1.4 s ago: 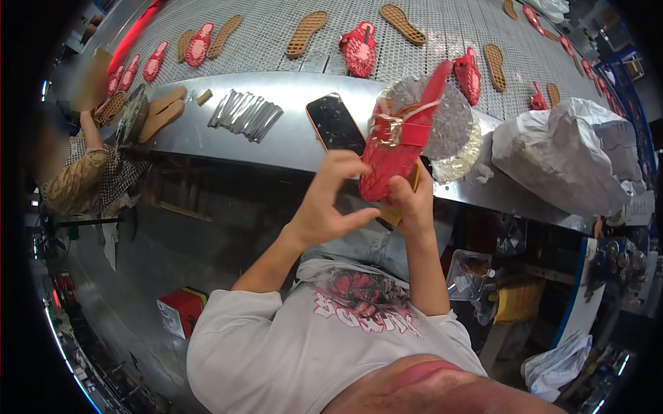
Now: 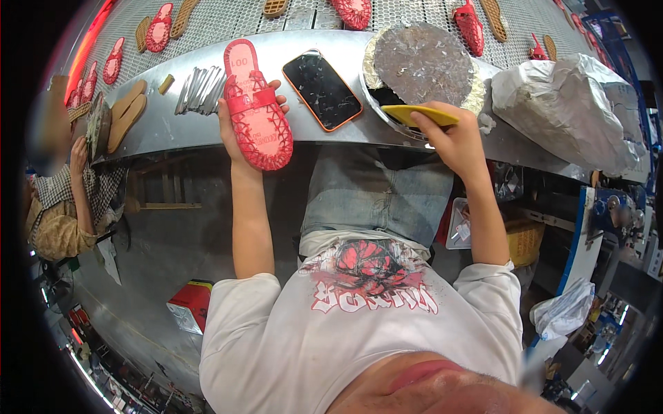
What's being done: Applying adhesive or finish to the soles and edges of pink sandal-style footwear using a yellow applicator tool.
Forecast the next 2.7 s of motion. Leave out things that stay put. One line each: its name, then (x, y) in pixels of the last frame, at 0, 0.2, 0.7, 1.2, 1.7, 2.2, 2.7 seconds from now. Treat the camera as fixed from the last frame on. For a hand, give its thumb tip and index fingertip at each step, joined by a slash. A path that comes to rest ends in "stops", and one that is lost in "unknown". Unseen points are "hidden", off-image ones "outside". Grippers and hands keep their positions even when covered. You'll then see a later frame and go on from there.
pink sandal with gold buckle: (256, 109) (255, 108) (285, 127) (319, 135) (313, 145) (310, 141) (316, 159)
yellow glue applicator brush: (418, 115) (427, 106) (432, 113) (373, 208) (386, 170) (382, 160) (390, 150)
left hand: (214, 101)/(261, 76) (212, 101)/(260, 75) (244, 109)/(299, 96) (293, 104)/(327, 111) (280, 111)/(313, 114) (277, 110)/(310, 114) (288, 121)/(321, 128)
right hand: (415, 116)/(416, 111) (429, 95)/(429, 101) (448, 101)/(427, 102) (368, 200)/(356, 188) (376, 168)/(363, 157) (372, 171)/(365, 157) (384, 156)/(374, 139)

